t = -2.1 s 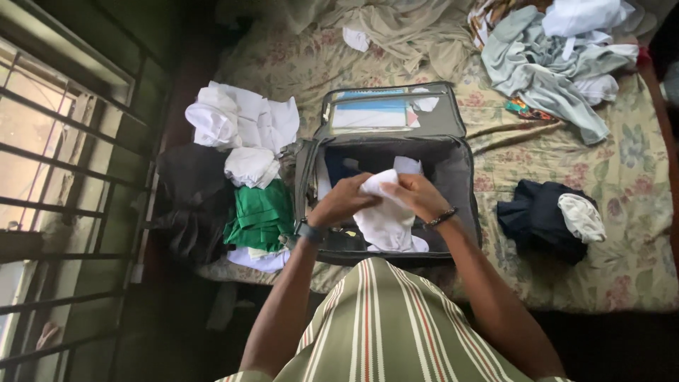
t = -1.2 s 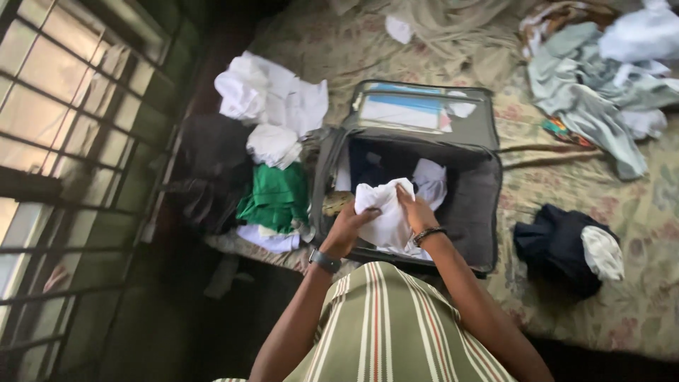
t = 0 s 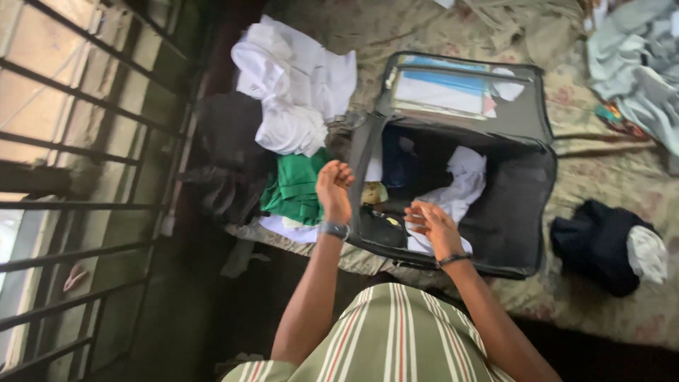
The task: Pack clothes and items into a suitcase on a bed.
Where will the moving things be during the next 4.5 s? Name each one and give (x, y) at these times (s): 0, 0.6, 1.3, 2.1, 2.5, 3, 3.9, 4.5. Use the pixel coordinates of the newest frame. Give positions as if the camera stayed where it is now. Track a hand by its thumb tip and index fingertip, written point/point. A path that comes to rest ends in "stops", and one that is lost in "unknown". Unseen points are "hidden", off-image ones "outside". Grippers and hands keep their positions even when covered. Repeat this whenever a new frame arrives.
white undershirt: (454, 196) (454, 196) (454, 196) (462, 239) (497, 244) (501, 242) (542, 227) (493, 182)
left hand: (332, 166)/(336, 163) (449, 215)/(450, 211) (454, 225)/(453, 225) (459, 224)/(466, 215) (498, 255)/(510, 217) (529, 215)/(535, 206) (449, 244)/(444, 208) (441, 205)/(442, 191)
right hand: (427, 210)/(415, 206) (458, 219)/(455, 216) (471, 218)/(472, 215) (471, 233)/(473, 228) (524, 235)/(518, 220) (521, 247)/(536, 217) outside (588, 212)/(548, 191)

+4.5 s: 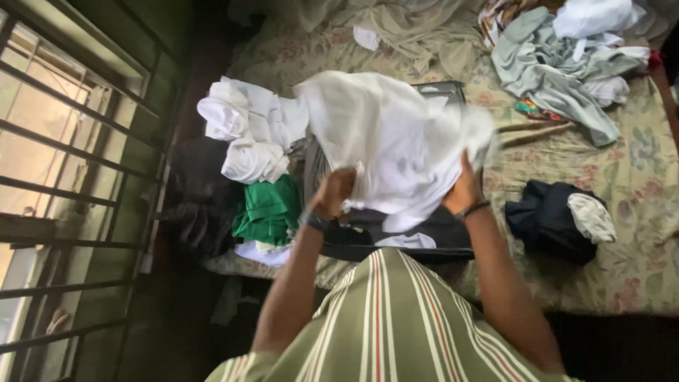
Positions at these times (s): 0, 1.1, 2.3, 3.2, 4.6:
white undershirt: (395, 146) (387, 181) (389, 180) (379, 207) (396, 202)
left hand: (350, 169)/(351, 160) (318, 169)/(304, 152) (298, 134)/(296, 142) (365, 180)/(374, 169) (365, 202)/(366, 188)
right hand: (467, 149)/(441, 145) (449, 174)/(459, 179) (484, 136)/(481, 140) (407, 200)/(403, 185) (418, 199)/(423, 184)

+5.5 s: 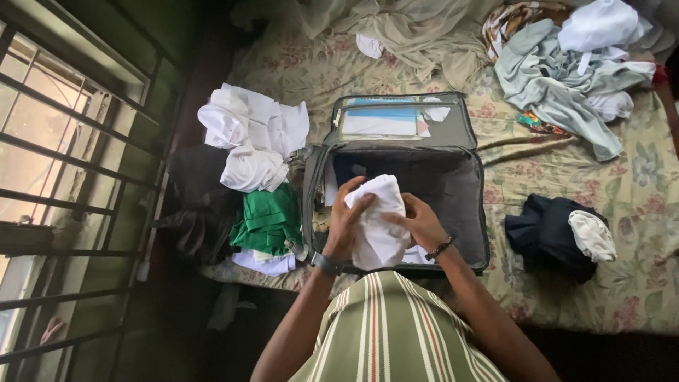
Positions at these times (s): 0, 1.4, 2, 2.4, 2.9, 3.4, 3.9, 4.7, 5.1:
white undershirt: (379, 221) (255, 200) (241, 202) stops
black zippered pouch: (333, 243) (333, 243) (333, 243) (333, 243) (333, 243) (359, 241) (379, 195) (392, 187) (388, 182)
left hand: (371, 200)/(362, 181) (236, 203)/(224, 201) (287, 174)/(288, 173) (359, 186)/(358, 184) (347, 207)/(331, 199) (347, 230)/(340, 234) (353, 206)/(353, 194) (373, 183)/(373, 178) (366, 177)/(368, 166)
right hand: (383, 220)/(390, 199) (250, 201)/(248, 184) (301, 176)/(300, 170) (377, 189)/(380, 181) (390, 195)/(393, 188) (390, 203)/(391, 198) (405, 192)/(415, 187) (413, 183)/(416, 168) (382, 205)/(385, 179)

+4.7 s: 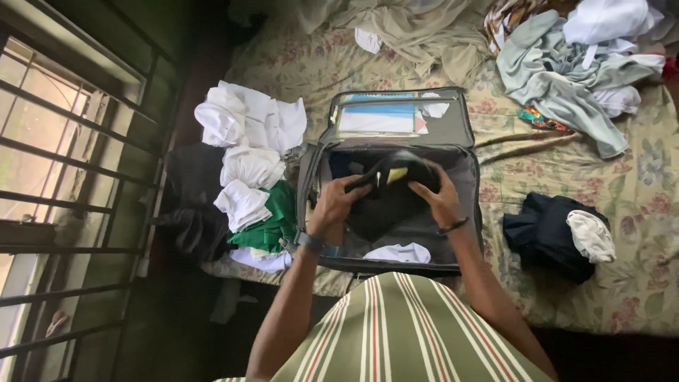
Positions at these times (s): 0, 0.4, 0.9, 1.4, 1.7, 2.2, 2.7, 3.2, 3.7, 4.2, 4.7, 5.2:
black zippered pouch: (390, 193) (384, 195) (376, 191) (394, 195) (409, 182) (404, 182) (405, 177) (404, 180) (408, 200) (390, 234) (388, 222) (374, 211)
left hand: (371, 191)/(372, 185) (364, 186)/(366, 173) (341, 180)/(348, 163) (370, 194)/(371, 177) (387, 198)/(383, 174) (382, 220)/(373, 205) (387, 211)/(382, 191) (386, 216)/(382, 199) (394, 225)/(381, 219) (368, 177)/(363, 179) (378, 216)/(362, 190) (344, 206)/(343, 202)
right hand: (411, 189)/(415, 173) (380, 213)/(383, 188) (405, 216)/(396, 211) (428, 190)/(435, 183) (412, 190)/(410, 176) (405, 183)/(394, 182) (393, 195)/(397, 181) (396, 205)/(402, 193) (418, 195)/(417, 200) (398, 215)/(404, 207) (416, 200)/(384, 204) (412, 197)/(396, 182)

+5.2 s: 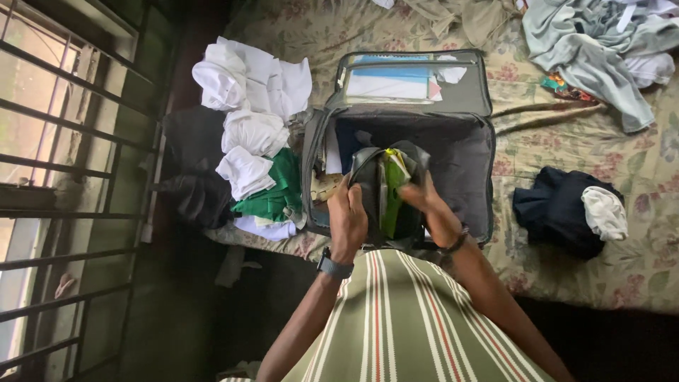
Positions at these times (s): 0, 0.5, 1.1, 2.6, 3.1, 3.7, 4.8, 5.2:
black zippered pouch: (388, 193) (395, 185) (402, 178) (408, 177) (407, 176) (411, 175) stops
yellow spiral notebook: hidden (405, 162) (405, 162) (405, 162) (405, 162) (413, 191) (407, 176) (406, 176)
clear plastic packet: hidden (369, 167) (369, 167) (378, 160) (378, 160) (384, 154) (370, 161) (369, 161)
left hand: (354, 186)/(352, 182) (325, 189)/(329, 180) (344, 177)/(333, 159) (365, 165)/(363, 170) (366, 163)/(364, 169) (395, 187)/(391, 164) (371, 193)/(382, 182) (372, 195)/(383, 182)
right hand: (425, 178)/(408, 162) (450, 205)/(449, 175) (466, 179)/(452, 167) (464, 174)/(452, 163) (460, 175)/(450, 163) (465, 176)/(453, 162) (474, 171)/(462, 159) (474, 165)/(466, 154)

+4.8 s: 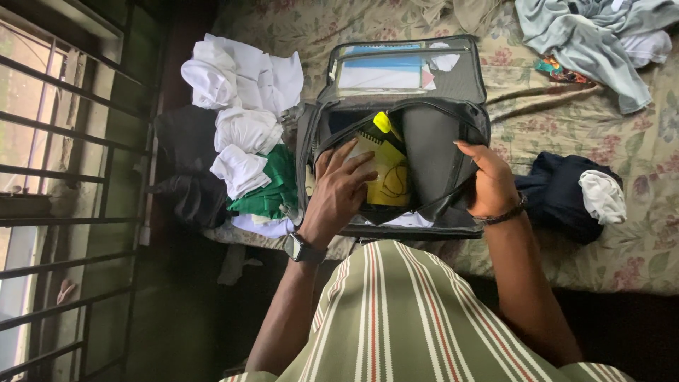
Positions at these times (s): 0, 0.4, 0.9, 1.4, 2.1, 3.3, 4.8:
yellow spiral notebook: (386, 175) (384, 175) (385, 174) (392, 190) hidden hidden hidden
clear plastic packet: (359, 157) (358, 158) (359, 158) (381, 168) (398, 135) (413, 143) (405, 146)
left hand: (364, 190)/(374, 177) (365, 191)/(375, 178) (366, 191)/(377, 179) (384, 180)/(387, 167) (411, 197)/(410, 157) (402, 193)/(393, 152) (423, 195)/(385, 144)
right hand: (469, 162)/(456, 150) (469, 156)/(461, 145) (480, 142)/(467, 139) (471, 151)/(457, 149) (463, 156)/(448, 149) (462, 161)/(448, 150) (463, 154)/(441, 145)

